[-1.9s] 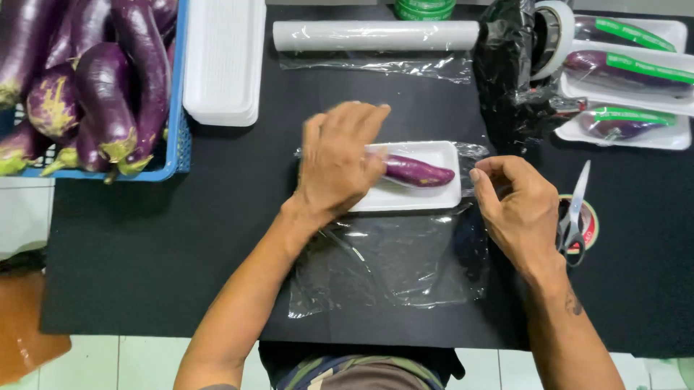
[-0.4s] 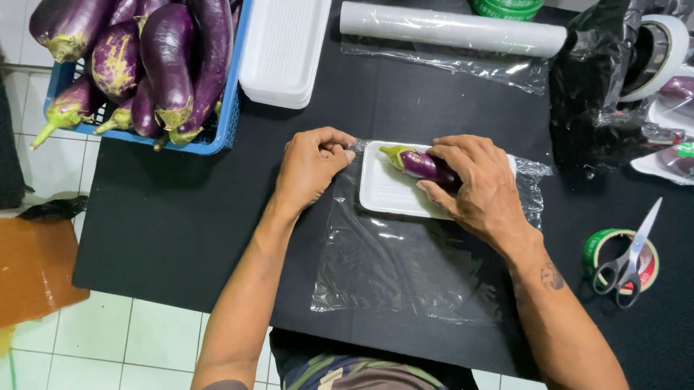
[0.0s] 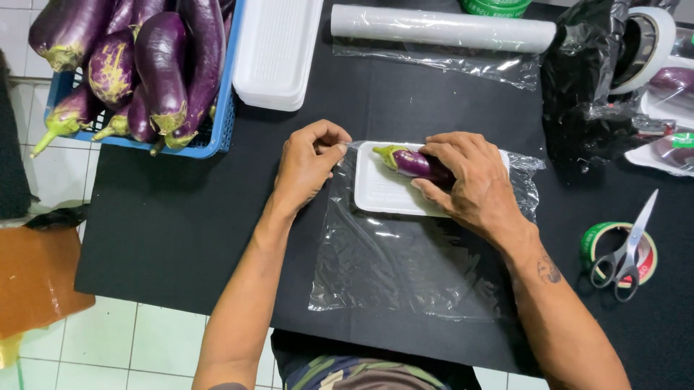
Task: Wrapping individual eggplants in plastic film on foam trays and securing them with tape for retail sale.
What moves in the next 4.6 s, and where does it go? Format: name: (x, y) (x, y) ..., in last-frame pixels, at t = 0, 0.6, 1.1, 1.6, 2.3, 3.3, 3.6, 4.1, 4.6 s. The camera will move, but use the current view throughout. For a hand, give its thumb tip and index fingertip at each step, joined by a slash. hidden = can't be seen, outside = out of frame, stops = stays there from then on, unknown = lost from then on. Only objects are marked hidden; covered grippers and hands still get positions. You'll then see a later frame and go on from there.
clear plastic film sheet: (421, 231) (422, 231) (420, 231) (418, 230) (427, 235) (438, 216) (431, 159) (426, 166) (434, 164)
left hand: (343, 150)/(350, 141) (337, 146)/(348, 141) (339, 150)/(353, 137) (333, 152)/(343, 147) (331, 318)/(331, 304) (313, 213)/(318, 217) (335, 98)/(331, 107) (325, 104)/(332, 106) (484, 126)/(477, 124)
right hand: (420, 181)/(421, 152) (418, 181)/(420, 153) (417, 181)/(420, 153) (417, 181)/(420, 153) (527, 322)/(532, 305) (603, 239)/(604, 239) (570, 118)/(570, 119) (553, 124)/(546, 120) (567, 118)/(562, 112)

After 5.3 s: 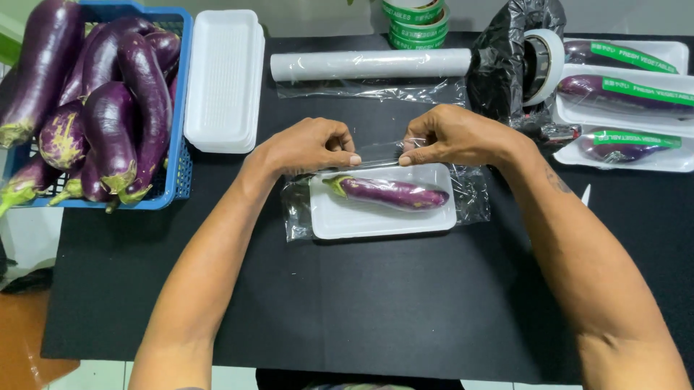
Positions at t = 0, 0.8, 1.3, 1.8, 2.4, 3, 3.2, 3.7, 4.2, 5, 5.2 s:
white foam tray: (383, 202) (383, 201) (388, 182) (391, 204) (392, 197) stops
clear plastic film sheet: (384, 190) (384, 189) (388, 179) (392, 193) (393, 191) (390, 198) (383, 220) (384, 248) (385, 252) (385, 252) (383, 246)
left hand: (357, 163)/(351, 159) (333, 155)/(330, 164) (334, 156)/(328, 160) (341, 157)/(335, 159) (345, 169)/(338, 174) (340, 187)/(330, 193) (335, 262)/(326, 255) (314, 322)/(320, 323) (321, 190)/(311, 161) (334, 172)/(344, 148) (341, 163)/(351, 153)
right hand: (398, 163)/(413, 160) (406, 156)/(413, 161) (440, 164)/(444, 165) (441, 173)/(447, 167) (431, 185)/(435, 186) (426, 228)/(429, 228) (432, 275)/(433, 272) (454, 331)/(439, 324) (463, 193)/(488, 186) (456, 182)/(450, 154) (445, 174)/(442, 170)

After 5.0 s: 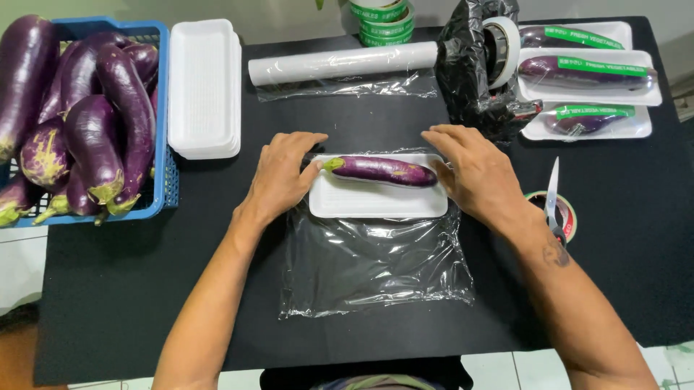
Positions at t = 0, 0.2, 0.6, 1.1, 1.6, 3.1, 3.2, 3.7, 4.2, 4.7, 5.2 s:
slender purple eggplant: (380, 170) (380, 171) (381, 175) (385, 188) (377, 192) (384, 189) stops
clear plastic film sheet: (375, 236) (373, 234) (372, 237) (373, 237) (381, 236) (370, 232) (370, 232) (378, 237) (380, 252) (379, 245) (380, 244)
left hand: (318, 166)/(325, 141) (324, 156)/(333, 146) (321, 160)/(339, 159) (329, 165)/(332, 171) (347, 163)/(344, 163) (301, 295)/(298, 296) (302, 297)/(298, 298) (292, 304)/(307, 307) (313, 341)/(309, 339) (453, 353)/(470, 307) (431, 349)/(439, 318)
right hand: (434, 163)/(425, 138) (424, 158)/(421, 154) (427, 169)/(425, 174) (388, 207)/(393, 178) (389, 203)/(385, 181) (449, 297)/(453, 292) (452, 301)/(455, 297) (477, 316)/(480, 314) (490, 327)/(484, 305) (453, 154)/(465, 160) (491, 179)/(491, 169)

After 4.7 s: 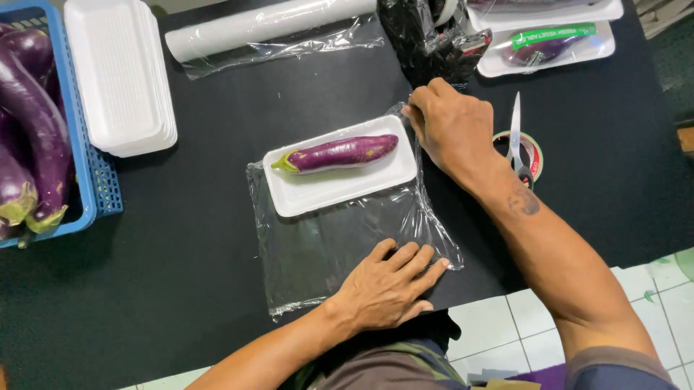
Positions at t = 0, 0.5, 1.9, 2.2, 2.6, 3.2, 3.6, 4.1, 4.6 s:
white foam tray: (340, 167) (340, 167) (340, 167) (340, 167) (340, 167) (340, 167) (340, 167) (339, 166) (349, 189)
clear plastic film sheet: (347, 213) (348, 211) (333, 150) (333, 150) (334, 152) (337, 156) (339, 156) (339, 158) (349, 190)
left hand: (430, 309)/(442, 261) (407, 310)/(411, 278) (215, 139)/(216, 147) (227, 134)/(228, 142) (328, 122)/(321, 115) (292, 130)/(284, 134) (292, 132)/(285, 138) (293, 130)/(283, 141) (315, 223)/(302, 218)
right hand: (408, 106)/(421, 110) (448, 127)/(447, 115) (444, 72)/(455, 77) (432, 82)/(427, 87) (439, 75)/(439, 82) (354, 120)/(370, 122) (354, 113)/(364, 117) (358, 111)/(367, 121) (399, 188)/(400, 189)

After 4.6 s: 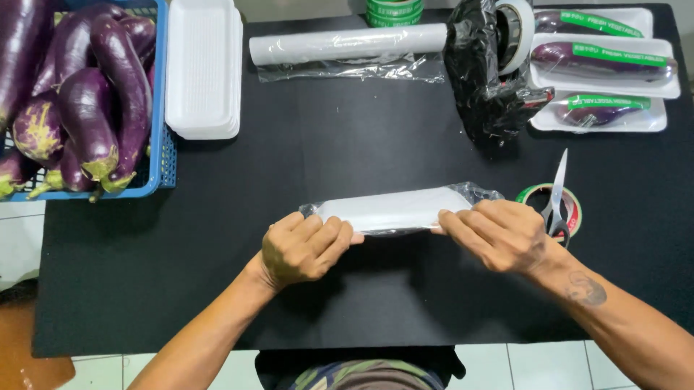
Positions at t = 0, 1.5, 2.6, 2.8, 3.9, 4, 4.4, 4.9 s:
white foam tray: (396, 210) (386, 221) (390, 218) stops
left hand: (359, 236)/(346, 229) (355, 248)/(336, 254) (352, 232)/(320, 216) (345, 173)/(331, 184) (422, 244)/(428, 219) (420, 236)/(428, 225) (421, 238)/(428, 233) (432, 241)/(435, 242)
right hand: (444, 219)/(443, 219) (429, 231)/(442, 236) (421, 237)/(442, 229) (425, 237)/(446, 232) (459, 256)/(472, 245) (456, 256)/(473, 250) (461, 253)/(483, 254) (480, 213)/(473, 213)

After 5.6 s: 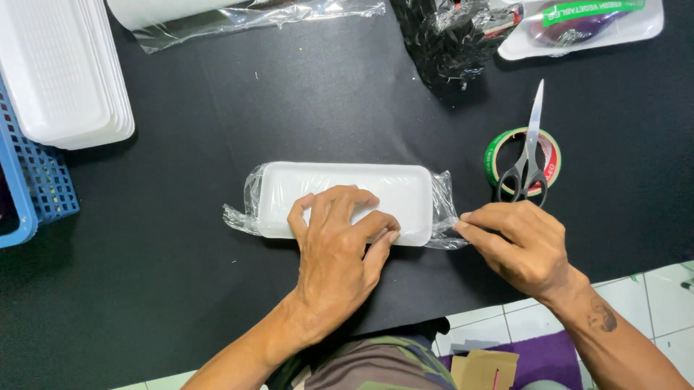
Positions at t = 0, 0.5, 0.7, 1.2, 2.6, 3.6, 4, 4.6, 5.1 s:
left hand: (391, 232)/(392, 233) (395, 237)/(395, 239) (394, 245)/(394, 249) (396, 249)/(394, 253) (392, 247)/(390, 256) (394, 233)/(392, 233) (394, 234)/(392, 234) (392, 237)/(392, 239) (401, 226)/(393, 230)
right hand: (469, 229)/(461, 226) (451, 217)/(455, 221) (464, 205)/(468, 216) (442, 249)/(442, 240) (426, 269)/(437, 270) (435, 255)/(435, 258) (443, 272)/(440, 263) (423, 268)/(425, 261) (439, 243)/(449, 250)

